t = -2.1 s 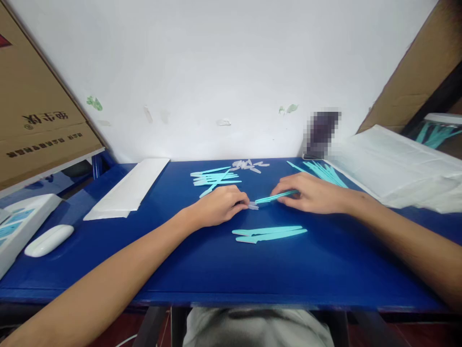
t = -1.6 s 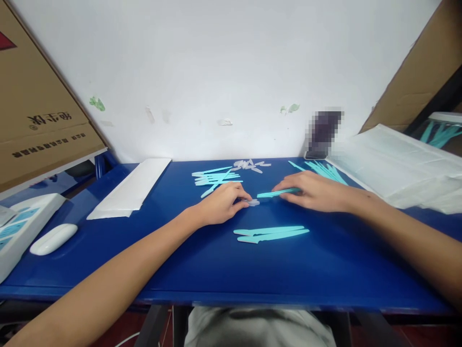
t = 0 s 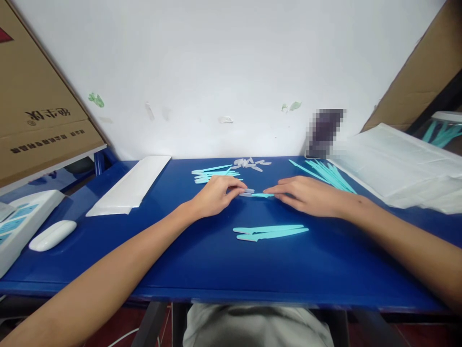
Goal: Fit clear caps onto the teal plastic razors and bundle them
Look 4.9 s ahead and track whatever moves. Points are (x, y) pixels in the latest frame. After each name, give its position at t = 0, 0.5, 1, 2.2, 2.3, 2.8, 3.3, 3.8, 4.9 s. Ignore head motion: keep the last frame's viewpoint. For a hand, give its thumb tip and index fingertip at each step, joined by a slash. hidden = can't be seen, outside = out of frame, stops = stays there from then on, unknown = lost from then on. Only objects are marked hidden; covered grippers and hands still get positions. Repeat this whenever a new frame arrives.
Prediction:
teal plastic razor: (269, 196) (271, 194) (271, 196) (234, 191) stops
clear razor cap: (248, 191) (246, 194) (248, 196) (213, 188) (209, 187) hidden hidden hidden hidden
pair of teal razors: (271, 231) (271, 231) (271, 231) (271, 231) (271, 231) (274, 229) (280, 221) (292, 234) (285, 174)
left hand: (245, 190)/(249, 192) (242, 195)/(245, 196) (247, 194)/(248, 199) (214, 191)/(215, 189) (212, 190)/(212, 187) (228, 175)/(223, 180) (250, 165)/(256, 162) (255, 172)/(257, 173) (244, 204)/(250, 203)
right hand: (277, 195)/(262, 194) (277, 194)/(262, 194) (277, 196)/(260, 194) (270, 234)/(270, 227) (271, 240)/(269, 231) (273, 232)/(277, 230) (287, 226)/(290, 228) (305, 241)/(303, 235) (282, 175)/(279, 175)

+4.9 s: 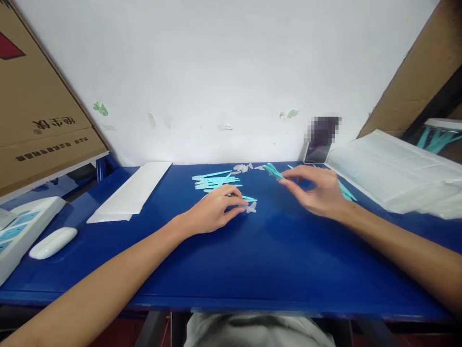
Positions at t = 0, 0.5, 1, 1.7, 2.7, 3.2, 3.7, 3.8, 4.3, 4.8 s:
pair of teal razors: (284, 180) (274, 184) (277, 182) (274, 190) (277, 185) (276, 193) (276, 195) (277, 192) (276, 200) (277, 202)
clear razor cap: (253, 204) (261, 218) (251, 211) (259, 226) (257, 209) (256, 201) (253, 198) (257, 197) (258, 212) (259, 215)
clear razor cap: (250, 210) (253, 224) (252, 219) stops
left hand: (245, 210)/(251, 208) (256, 219)/(262, 219) (254, 211)/(254, 212) (255, 226)/(263, 229) (247, 202)/(258, 202) (251, 207)/(267, 195) (255, 208)/(257, 197) (250, 203)/(246, 207) (246, 215)/(245, 218) (252, 221)/(250, 220)
right hand: (281, 181)/(278, 181) (274, 185)/(270, 184) (273, 183)/(268, 184) (268, 189)/(271, 198) (272, 185)/(271, 192) (267, 188)/(269, 193) (259, 196)/(264, 203) (261, 193)/(267, 200) (264, 209)/(268, 214) (263, 212)/(264, 219)

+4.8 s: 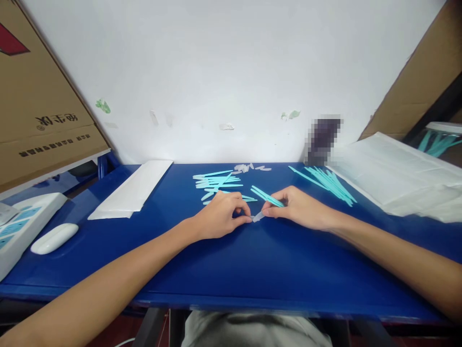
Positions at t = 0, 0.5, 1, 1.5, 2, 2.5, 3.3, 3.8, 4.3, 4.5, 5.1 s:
pair of teal razors: (277, 202) (278, 202) (277, 196) (269, 210) (271, 210) (257, 214) (234, 209) hidden hidden hidden hidden
clear razor cap: (259, 215) (255, 211) (252, 213) (246, 214) (247, 214) hidden hidden hidden hidden hidden hidden
bunch of capped teal razors: (218, 183) (218, 183) (218, 183) (218, 183) (218, 183) (218, 183) (222, 185) (222, 194) (215, 206) (215, 210) (273, 172)
long white envelope: (137, 187) (137, 187) (137, 187) (137, 187) (137, 187) (137, 187) (137, 187) (137, 187) (142, 188) (144, 185) (222, 184)
left hand: (252, 220)/(249, 220) (255, 210)/(255, 215) (249, 216)/(251, 217) (246, 219)/(244, 219) (246, 217)/(245, 218) (245, 217)/(247, 220) (217, 168)/(219, 167) (219, 178)/(215, 186) (169, 171)/(155, 161) (160, 178)/(145, 163) (210, 177)/(190, 155)
right hand: (263, 212)/(264, 219) (261, 212)/(262, 217) (271, 196)/(270, 203) (270, 212)/(269, 212) (271, 210)/(266, 207) (260, 216)/(263, 216) (237, 211)/(240, 211) (236, 210)/(223, 176) (228, 216)/(224, 201) (227, 215)/(225, 208) (254, 181)/(267, 187)

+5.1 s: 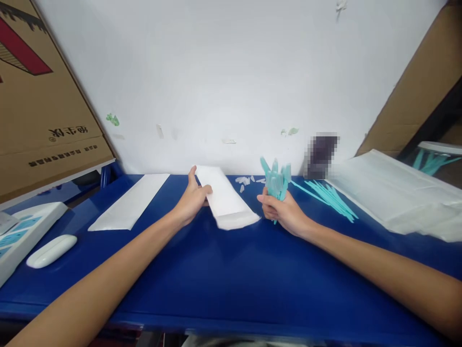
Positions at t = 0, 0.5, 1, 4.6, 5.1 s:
bunch of capped teal razors: (276, 188) (279, 188) (289, 197) hidden hidden
long white envelope: (225, 198) (236, 201) (229, 196) (430, 183) (412, 182)
pile of clear razor caps: (247, 181) (247, 181) (247, 181) (262, 182) hidden
left hand: (213, 190)/(194, 167) (219, 188)/(215, 178) (313, 167)/(311, 182) (264, 197)/(262, 185) (275, 190)/(274, 179)
right hand: (257, 195)/(270, 201) (262, 192)/(268, 202) (263, 196)/(274, 210) (395, 174)/(417, 177) (318, 167)/(322, 179)

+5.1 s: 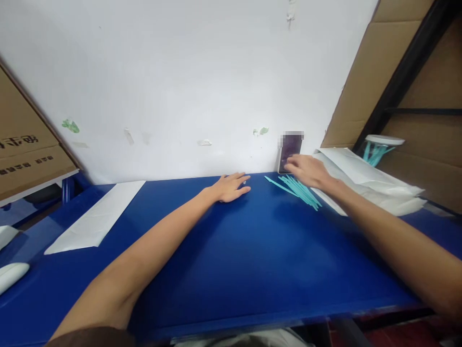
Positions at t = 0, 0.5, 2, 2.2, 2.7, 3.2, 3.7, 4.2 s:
bunch of uncapped teal razors: (297, 190) (293, 190) (242, 213) (244, 212) (233, 215) stops
clear razor cap: hidden hidden hidden hidden (209, 205) (209, 217) (209, 219) hidden
left hand: (250, 189)/(250, 178) (226, 196)/(230, 192) (194, 296)/(233, 256) (203, 206)/(211, 195) (205, 207)/(209, 205) (207, 218)/(207, 219) (207, 224)/(209, 222) (209, 231)/(212, 231)
right hand: (286, 164)/(291, 174) (282, 191)/(293, 190) (253, 207)/(252, 206) (253, 207)/(249, 205) (249, 227)/(243, 227) (250, 223)/(238, 222) (252, 224)/(252, 228) (252, 231)/(249, 231)

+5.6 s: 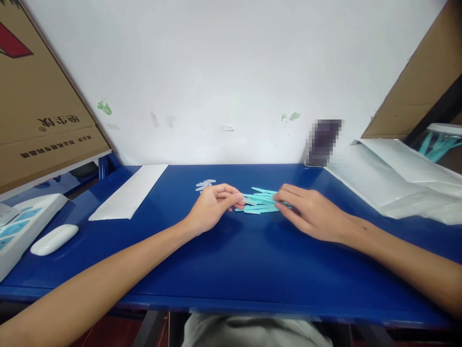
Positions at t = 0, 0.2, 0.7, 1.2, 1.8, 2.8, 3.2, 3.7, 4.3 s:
teal plastic razor: (271, 209) (271, 209) (278, 220) (285, 225) stops
teal plastic razor: hidden hidden hidden (279, 216) (272, 200) (277, 216) stops
clear razor cap: (240, 204) (242, 202) (238, 204) (235, 205) (241, 198) (252, 213) stops
clear razor cap: hidden hidden hidden hidden hidden (217, 196) (230, 208) (222, 192) (233, 197)
left hand: (245, 195)/(241, 198) (244, 192)/(239, 198) (238, 205)/(237, 200) (228, 206)/(229, 207) (237, 200)/(238, 200) (213, 195)/(221, 195) (227, 210)/(233, 208) (218, 192)/(231, 191) (229, 200)/(231, 200)
right hand: (279, 206)/(276, 209) (280, 205)/(276, 207) (273, 217)/(270, 217) (282, 218)/(290, 219) (279, 207)/(285, 211) (281, 209)/(281, 213) (280, 210)/(287, 215) (285, 206)/(286, 209) (286, 197)/(282, 195)

